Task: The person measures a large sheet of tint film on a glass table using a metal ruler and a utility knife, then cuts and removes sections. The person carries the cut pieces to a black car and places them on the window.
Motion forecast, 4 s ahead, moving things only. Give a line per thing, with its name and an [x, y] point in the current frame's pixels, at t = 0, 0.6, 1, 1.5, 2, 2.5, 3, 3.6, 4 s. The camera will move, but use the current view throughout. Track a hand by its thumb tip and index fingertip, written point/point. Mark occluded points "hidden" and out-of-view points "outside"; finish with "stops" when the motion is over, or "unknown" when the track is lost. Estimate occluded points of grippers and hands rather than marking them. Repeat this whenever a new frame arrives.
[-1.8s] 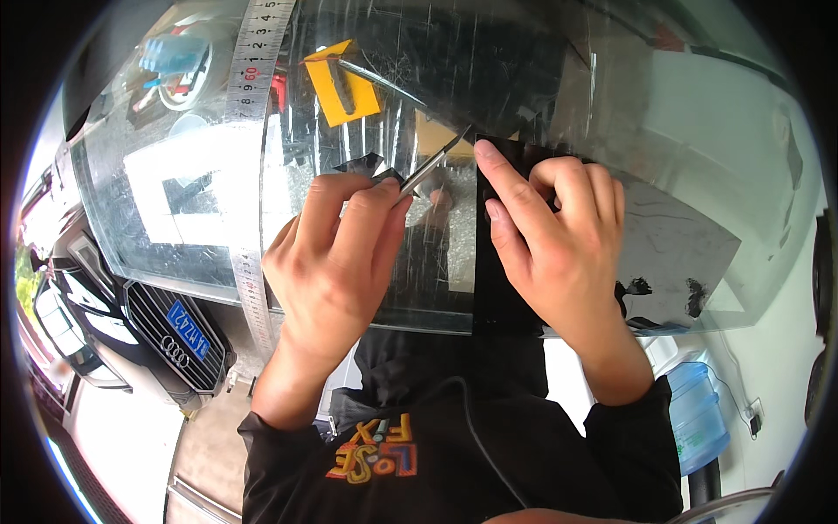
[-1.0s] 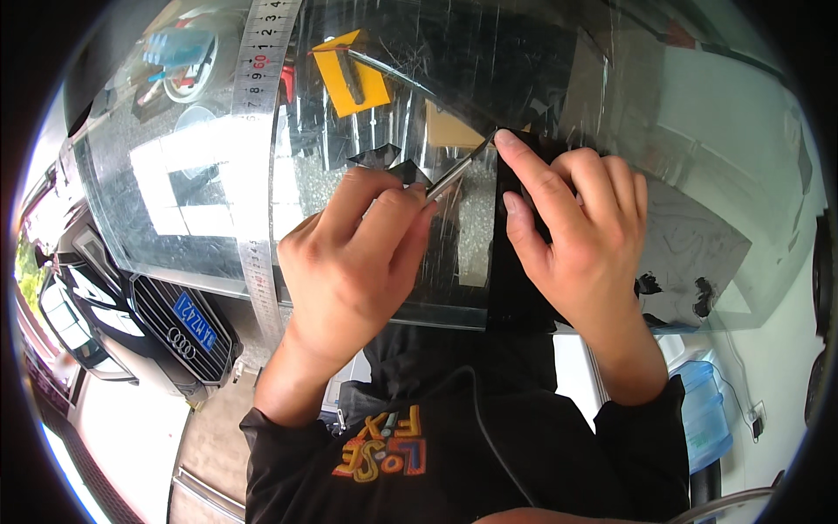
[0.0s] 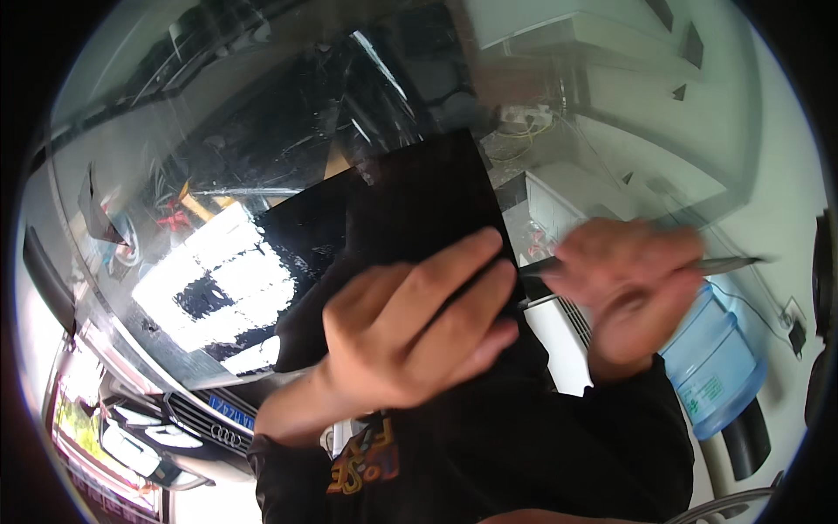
silver utility knife: [648, 269] [546, 139] [544, 145] [543, 146] [545, 145] [612, 150] [557, 308] [526, 260] [581, 272]
large dark tint film sheet: [360, 249] [360, 249] [360, 249] [360, 249] [360, 249] [360, 249] [360, 249] [315, 206] [349, 250]
left hand: [494, 320]/[491, 265] [444, 223]/[467, 173] [446, 222]/[470, 172] [436, 223]/[471, 173] [439, 221]/[472, 176] [408, 182]/[436, 127] [437, 358]/[417, 331] [275, 327]/[259, 308] [235, 358]/[245, 340]
right hand: [667, 300]/[586, 253] [561, 140]/[560, 125] [562, 149]/[563, 139] [563, 149]/[565, 140] [564, 150]/[567, 139] [616, 161]/[619, 151] [559, 330]/[534, 315] [515, 266]/[520, 251] [548, 275]/[547, 265]

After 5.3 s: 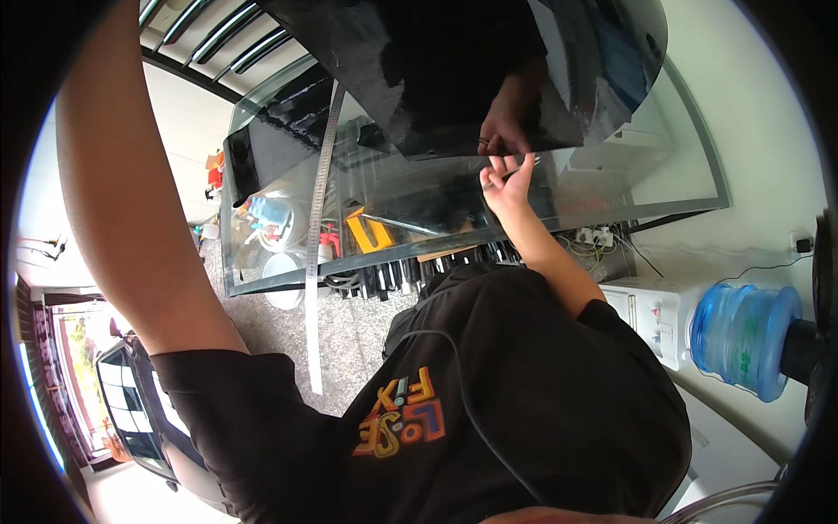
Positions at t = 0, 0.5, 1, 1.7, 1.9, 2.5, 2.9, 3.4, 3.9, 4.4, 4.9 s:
silver utility knife: [513, 172] [541, 129] [558, 55] [531, 83] [563, 101] [586, 225] [608, 184] [596, 183] [589, 178] stops
large dark tint film sheet: [452, 65] [366, 93] [307, 102] [438, 186] [440, 183] [452, 176] [463, 164] stops
right hand: [532, 149]/[500, 150] [550, 101]/[530, 115] [545, 38]/[543, 37] [520, 93]/[522, 98] [554, 108]/[555, 110] [593, 221]/[576, 200] [614, 186]/[605, 181] [602, 179]/[591, 173] [595, 174]/[582, 170] stops

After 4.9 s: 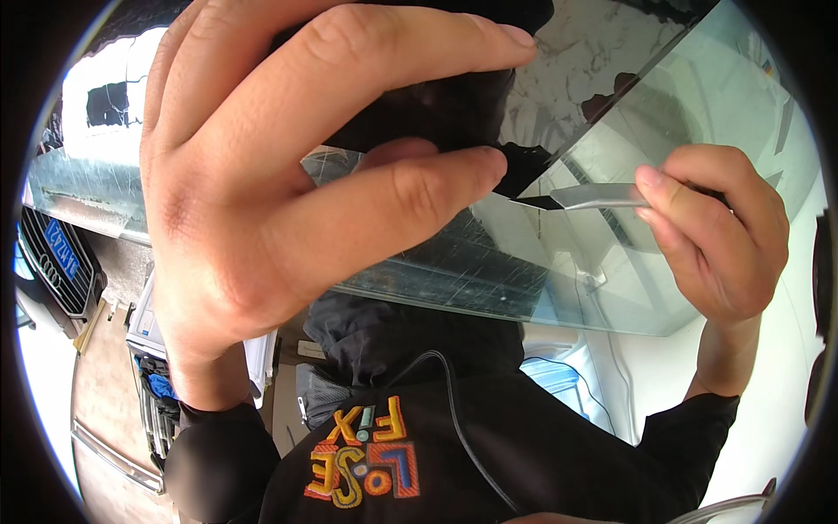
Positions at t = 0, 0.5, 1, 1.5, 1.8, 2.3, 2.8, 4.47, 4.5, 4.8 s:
silver utility knife: [625, 196] [625, 197] [668, 239] [712, 193] hidden hidden hidden hidden hidden hidden
left hand: [435, 160]/[514, 123] [424, 158]/[506, 119] [468, 338]/[505, 326] unknown
right hand: [645, 198]/[648, 168] [657, 197]/[655, 173] [666, 242]/[683, 232] [692, 179]/[714, 174] unknown

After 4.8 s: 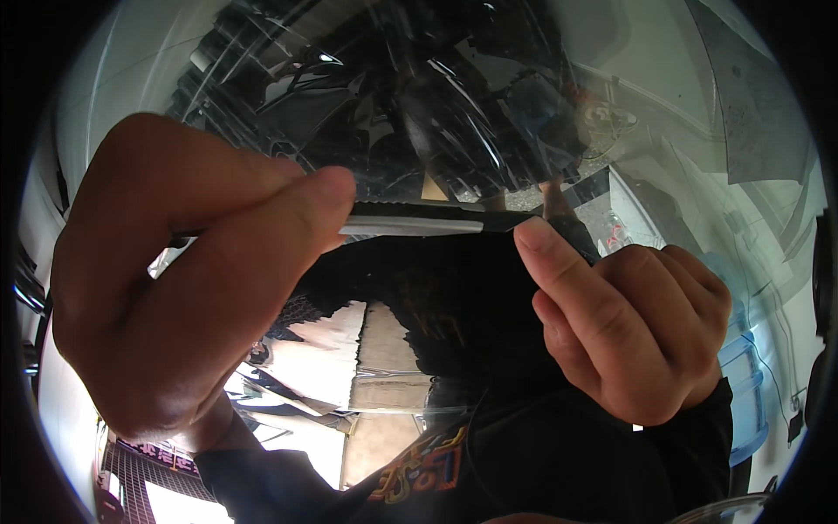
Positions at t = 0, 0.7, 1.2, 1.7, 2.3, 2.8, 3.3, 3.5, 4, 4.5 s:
silver utility knife: [367, 223] [366, 246] [364, 251] [353, 263] [131, 184] [132, 205] [114, 192] [104, 184] [632, 442] [720, 250]
left hand: [298, 237]/[342, 194] [319, 252]/[340, 213] [323, 260]/[336, 227] [297, 276]/[316, 241] [145, 186]/[115, 186] [132, 165]/[117, 171] [130, 136]/[125, 129] [111, 181]/[111, 158] [591, 448]/[598, 455] [479, 446]/[470, 448]

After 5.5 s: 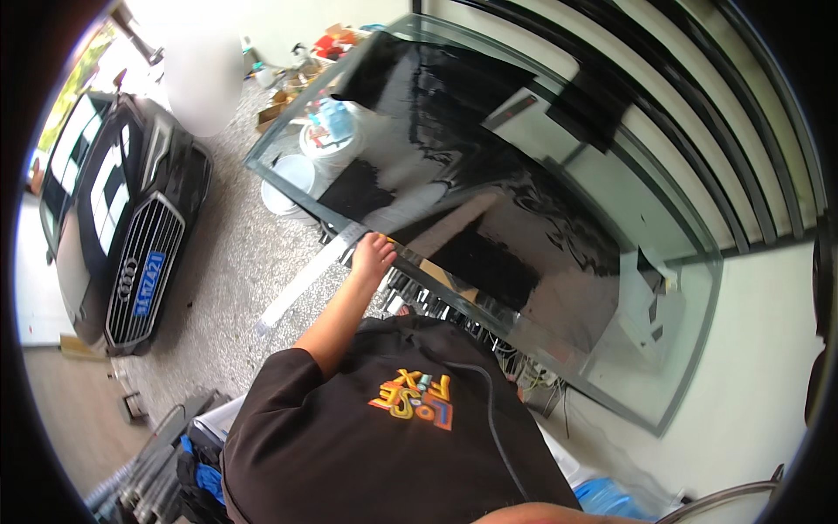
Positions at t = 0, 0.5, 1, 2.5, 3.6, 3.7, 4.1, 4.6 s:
large dark tint film sheet: [478, 223] [488, 223] [480, 215] [535, 244] [552, 260] [551, 260] [572, 262] [570, 262]
left hand: [372, 231]/[380, 232] [342, 202]/[344, 209] [319, 181]/[316, 182] [482, 211]/[452, 190] [551, 249]/[529, 234] [560, 247]/[535, 234] [587, 259]/[567, 244] [579, 240]/[559, 230]
right hand: [516, 386]/[520, 394] [513, 385]/[517, 390] [509, 387]/[511, 387] [589, 309]/[586, 302] [598, 300]/[601, 286] [590, 301]/[593, 289] [595, 311]/[592, 301] [593, 293]/[586, 285]

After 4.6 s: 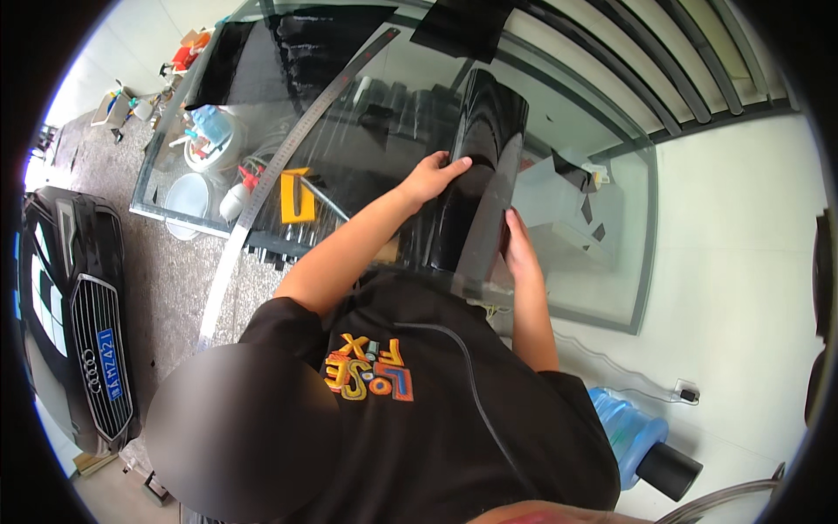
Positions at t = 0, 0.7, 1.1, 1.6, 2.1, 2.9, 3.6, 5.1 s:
large dark tint film sheet: [478, 183] [429, 193] [425, 194] [427, 194] [431, 194] [419, 194] stops
left hand: [469, 159]/[448, 155] [401, 201]/[382, 191] [397, 195]/[389, 198] [381, 190]/[376, 187] [388, 221]/[385, 212] [336, 326]/[333, 318] [366, 274]/[348, 244] [361, 276]/[360, 277]
right hand: [508, 210]/[499, 203] [466, 217]/[465, 208] [463, 218]/[456, 211] [459, 219]/[457, 211] [456, 221]/[460, 208] [458, 219]/[458, 206] [464, 218]/[457, 211] [455, 220]/[445, 216]

